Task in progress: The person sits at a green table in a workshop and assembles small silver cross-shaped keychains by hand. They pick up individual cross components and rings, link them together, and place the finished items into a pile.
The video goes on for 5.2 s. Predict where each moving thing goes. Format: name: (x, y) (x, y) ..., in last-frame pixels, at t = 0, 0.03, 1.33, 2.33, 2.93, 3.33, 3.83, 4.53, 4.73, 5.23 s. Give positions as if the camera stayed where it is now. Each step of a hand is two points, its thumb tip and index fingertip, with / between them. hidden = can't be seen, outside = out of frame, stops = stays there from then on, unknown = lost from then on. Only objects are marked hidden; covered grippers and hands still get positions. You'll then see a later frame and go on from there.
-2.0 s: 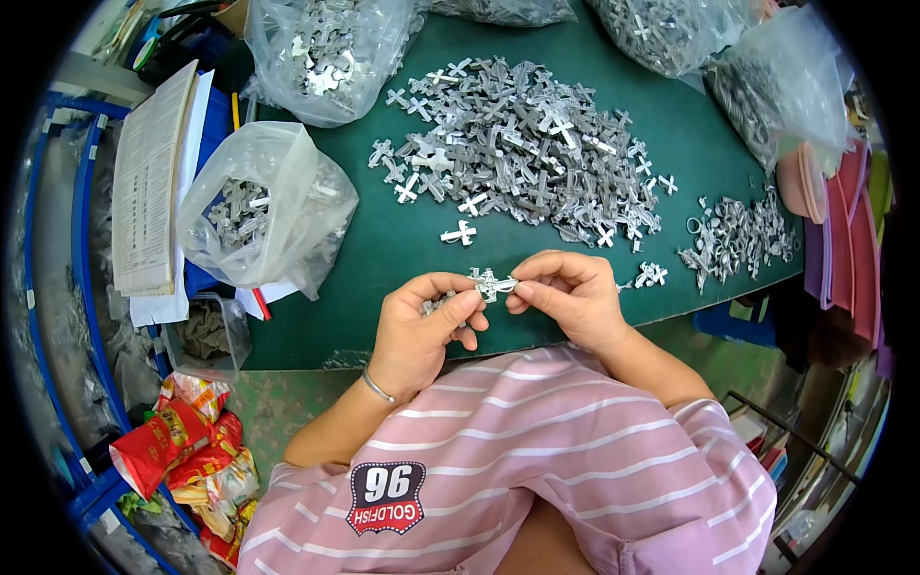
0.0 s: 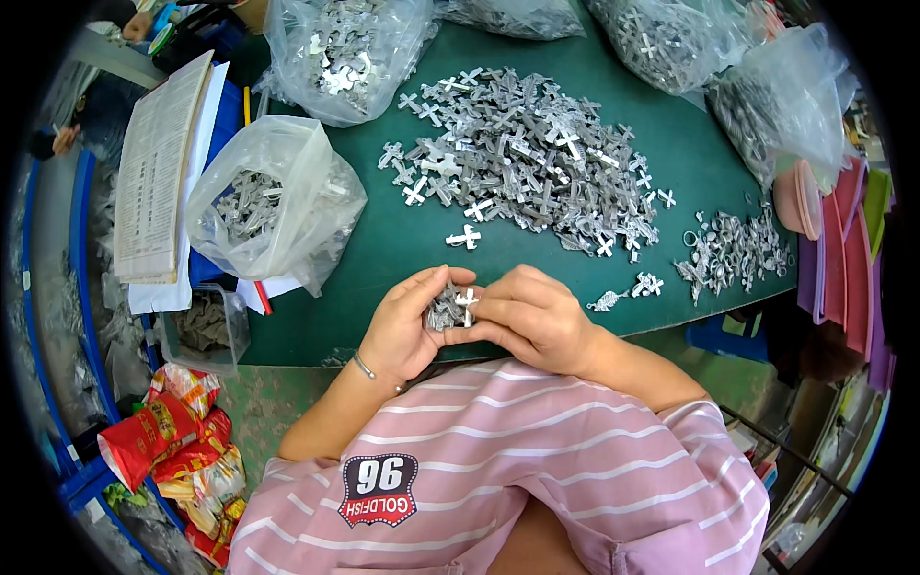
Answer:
bunch of silver crosses: (447, 309) (446, 309) (451, 313) (448, 309) (436, 300) (449, 315) (455, 308) (457, 328) (457, 328) (224, 273)
silver cross: (464, 237) (464, 237) (482, 281) hidden hidden hidden hidden hidden hidden hidden
silver cross: hidden hidden hidden (485, 273) (495, 276) (458, 302) hidden hidden hidden hidden
silver cross: hidden hidden hidden hidden hidden (508, 265) (493, 268) (501, 286) (499, 286) hidden
left hand: (451, 272)/(466, 276) (449, 273)/(463, 278) (456, 281)/(469, 280) (459, 270)/(466, 270) (473, 297)/(467, 284) (460, 276)/(474, 273) (471, 289)/(471, 280) (469, 289)/(482, 286) (468, 288)/(480, 285) (233, 232)/(229, 215)
right hand: (489, 310)/(481, 298) (488, 300)/(479, 287) (493, 272)/(480, 266) (504, 274)/(492, 255) (517, 272)/(518, 254) (511, 302)/(505, 299) (512, 281)/(511, 267) (522, 262)/(504, 268) (518, 264)/(502, 266) (546, 278)/(539, 252)

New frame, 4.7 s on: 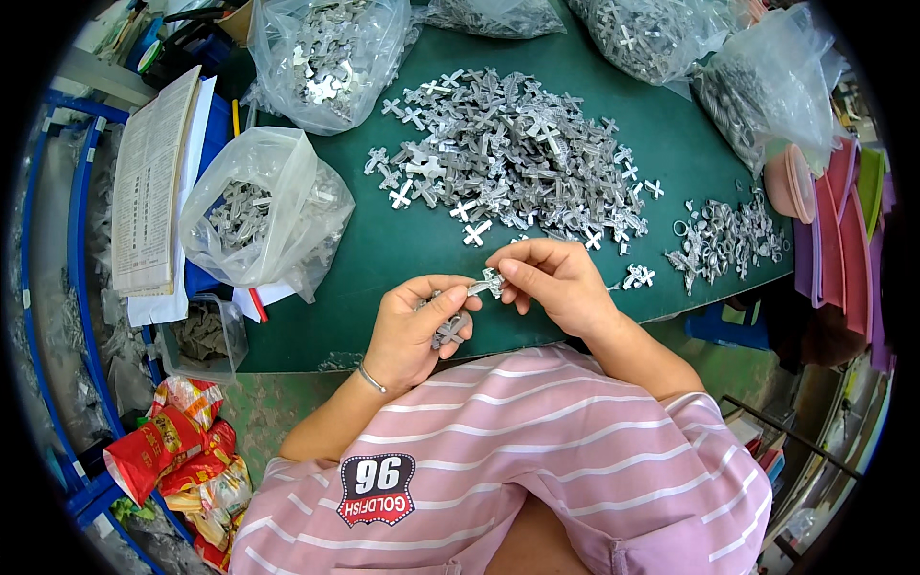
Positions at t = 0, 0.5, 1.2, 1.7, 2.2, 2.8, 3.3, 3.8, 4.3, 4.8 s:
bunch of silver crosses: (447, 328) (218, 281) (451, 303) (447, 304) (444, 313) (440, 316) (451, 316) (451, 320) (446, 322) (450, 328)
silver cross: (476, 233) (476, 233) (476, 233) (476, 233) (476, 233) (477, 250) (478, 266) (477, 271) hidden hidden
silver cross: (461, 210) (461, 210) (461, 210) (461, 210) (461, 210) (461, 210) (461, 210) (461, 210) (463, 210) (480, 291)
silver cross: hidden (513, 270) (507, 281) (503, 296) stops
silver cross: (519, 241) (519, 241) (519, 241) (510, 259) (490, 276) hidden hidden hidden hidden hidden
left hand: (456, 288)/(468, 284) (225, 241)/(221, 225) (483, 301)/(479, 279) (477, 298)/(478, 281) (459, 281)/(469, 276) (440, 274)/(453, 277) (453, 282)/(463, 280) (445, 276)/(466, 281) (446, 281)/(459, 288) (450, 282)/(469, 293)
right hand: (505, 262)/(489, 265) (535, 275)/(526, 249) (524, 288)/(521, 276) (513, 268)/(515, 253) (507, 279)/(500, 267) (488, 262)/(471, 244) (500, 259)/(488, 254) (499, 272)/(489, 265) (496, 229)/(481, 214) (498, 274)/(489, 275)

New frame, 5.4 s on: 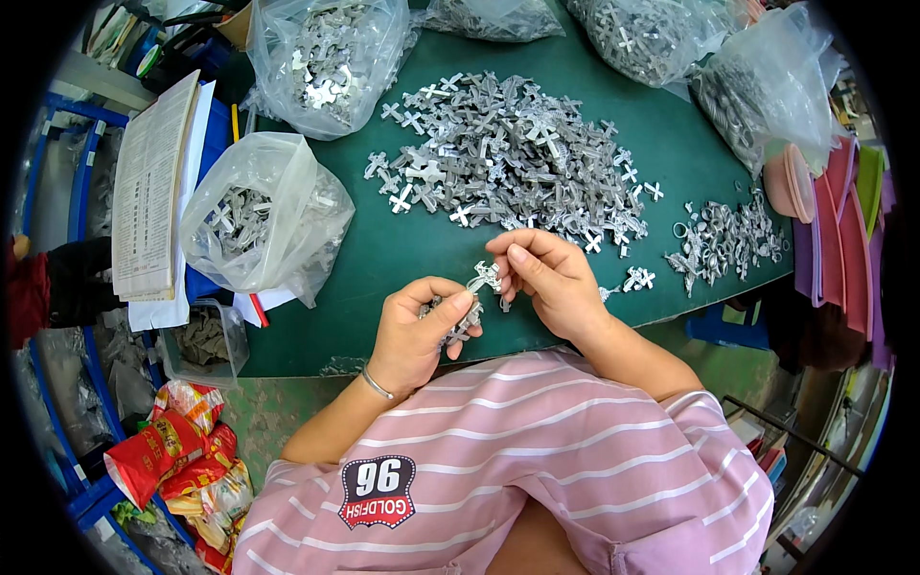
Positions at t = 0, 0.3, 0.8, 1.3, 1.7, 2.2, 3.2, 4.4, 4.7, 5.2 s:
bunch of silver crosses: (457, 321) (458, 321) (433, 331) (417, 330) (422, 326) (433, 328) (326, 293) (437, 332) stops
silver cross: hidden hidden hidden hidden (430, 258) (456, 282) hidden hidden hidden hidden
silver cross: hidden hidden hidden hidden (393, 201) (431, 257) stops
silver cross: hidden hidden hidden hidden hidden hidden (463, 235) (470, 281) (465, 288) hidden
left hand: (463, 292)/(470, 302) (463, 295)/(468, 302) (428, 295)/(439, 298) (415, 297)/(423, 297) (419, 296)/(429, 294) (428, 289)/(444, 298) (298, 255)/(325, 249) (441, 291)/(453, 290) (439, 286)/(458, 282) (439, 289)/(454, 292)
right hand: (511, 252)/(491, 248) (499, 270)/(490, 264) (312, 199)/(285, 184) (438, 258)/(434, 252) (407, 216)/(405, 198) (478, 289)/(454, 258) (482, 252)/(479, 237) (498, 274)/(492, 253) (486, 299)/(485, 289) (498, 251)/(488, 235)

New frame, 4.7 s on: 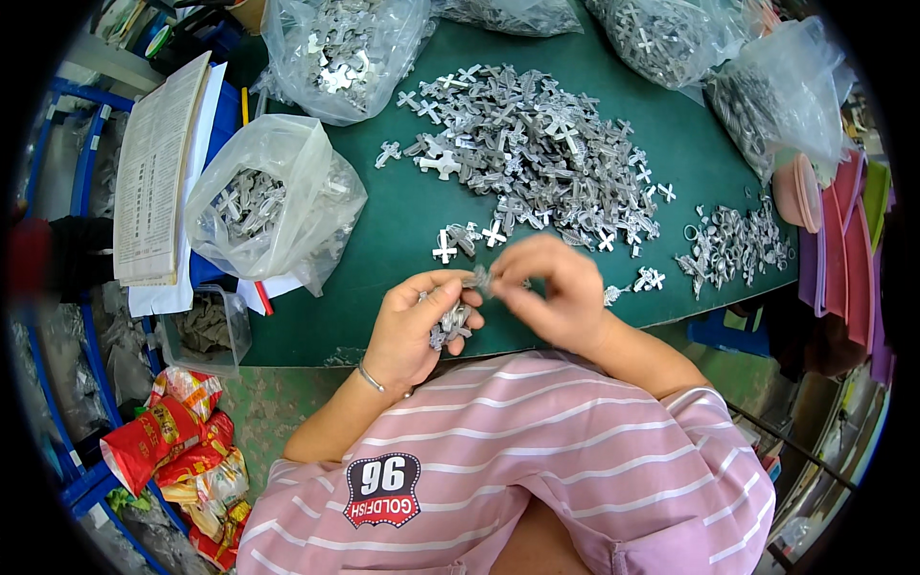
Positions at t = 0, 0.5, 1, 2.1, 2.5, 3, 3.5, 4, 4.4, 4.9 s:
bunch of silver crosses: (450, 325) (448, 323) (456, 325) (581, 133) hidden hidden hidden hidden hidden hidden
silver cross: (493, 233) (493, 230) (486, 276) hidden hidden hidden hidden hidden hidden hidden
silver cross: hidden hidden hidden (553, 249) (598, 246) (584, 253) (438, 305) hidden hidden hidden
left hand: (452, 277)/(471, 275) (452, 281)/(467, 285) (455, 281)/(472, 283) (570, 69)/(599, 78) outside (516, 253)/(547, 270) (448, 268)/(459, 270) (500, 298)/(506, 292) (495, 291)/(503, 289) (479, 284)/(486, 288)
right hand: (501, 293)/(501, 282) (513, 245)/(505, 228) (507, 275)/(510, 257) (567, 250)/(563, 239) (615, 253)/(605, 241) (601, 256)/(595, 244) (517, 296)/(522, 271) (541, 267)/(531, 269) (538, 288)/(529, 284) (518, 246)/(517, 231)

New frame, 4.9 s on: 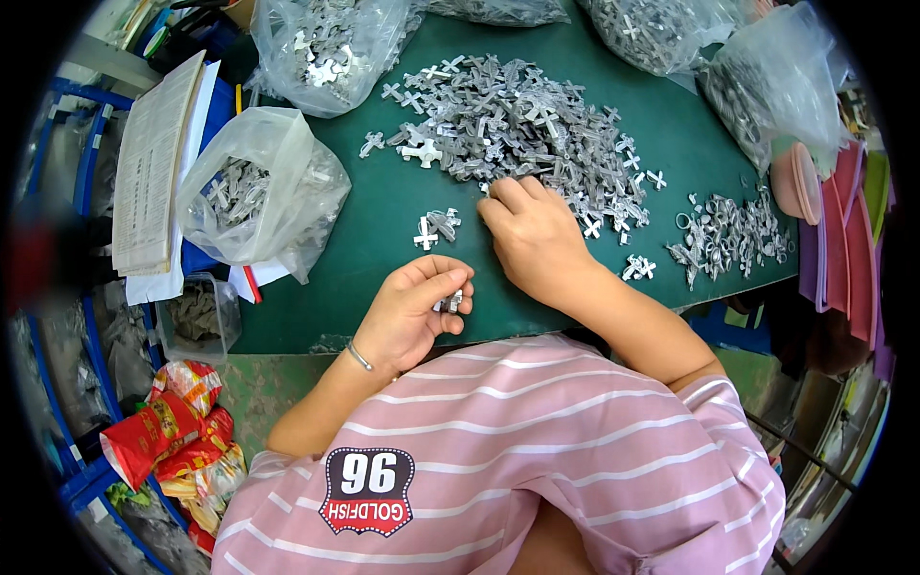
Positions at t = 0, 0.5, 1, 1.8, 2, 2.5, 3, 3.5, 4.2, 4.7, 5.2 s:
bunch of silver crosses: (450, 300) (454, 300) (463, 307) (425, 305) (453, 312) (437, 297) (444, 304) (436, 310) (436, 314) (415, 319) (437, 310)
silver cross: (424, 234) (424, 234) (424, 234) (424, 234) (424, 234) (424, 234) (424, 234) (424, 234) (424, 234) (419, 232) (465, 262)
silver cross: (487, 188) (509, 251) (488, 263) hidden hidden hidden hidden hidden hidden hidden hidden
silver cross: (443, 223) (443, 223) (443, 223) (464, 236) (474, 268) (470, 269) (480, 268) hidden hidden hidden hidden
silver cross: hidden hidden hidden hidden (477, 227) (477, 227) (477, 227) (466, 252) (467, 263) hidden hidden
left hand: (459, 271)/(466, 275) (458, 278)/(464, 274) (464, 279)/(474, 273) (429, 273)/(435, 277) (457, 281)/(472, 276) (452, 275)/(454, 275) (443, 271)/(460, 270) (441, 272)/(449, 275) (443, 275)/(451, 282) (424, 277)/(427, 286) (444, 275)/(456, 275)
right hand: (500, 233)/(499, 218) (521, 253)/(515, 239) (506, 245)/(492, 245) (483, 246)/(466, 228) (486, 272)/(472, 250) (489, 273)/(478, 262) (497, 263)/(487, 258) (485, 268)/(478, 237) (486, 280)/(488, 231) (436, 253)/(420, 242) (479, 242)/(469, 243)

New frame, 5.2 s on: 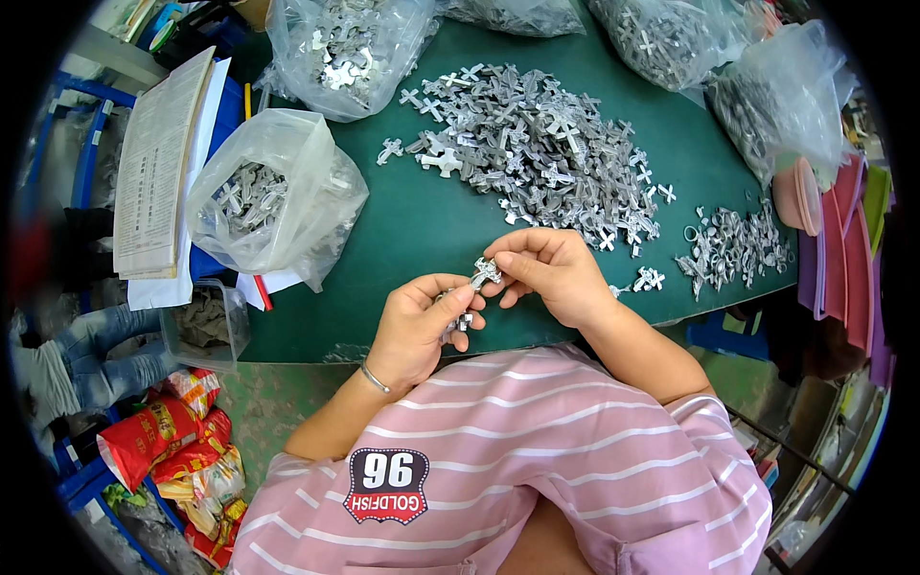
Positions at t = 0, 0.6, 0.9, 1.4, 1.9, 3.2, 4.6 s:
right hand: (499, 254)/(488, 253) (513, 257)/(496, 257) (510, 264)/(494, 260) (486, 335)/(480, 325) (536, 251)/(539, 237) (513, 272)/(516, 256) (526, 254)/(514, 236)

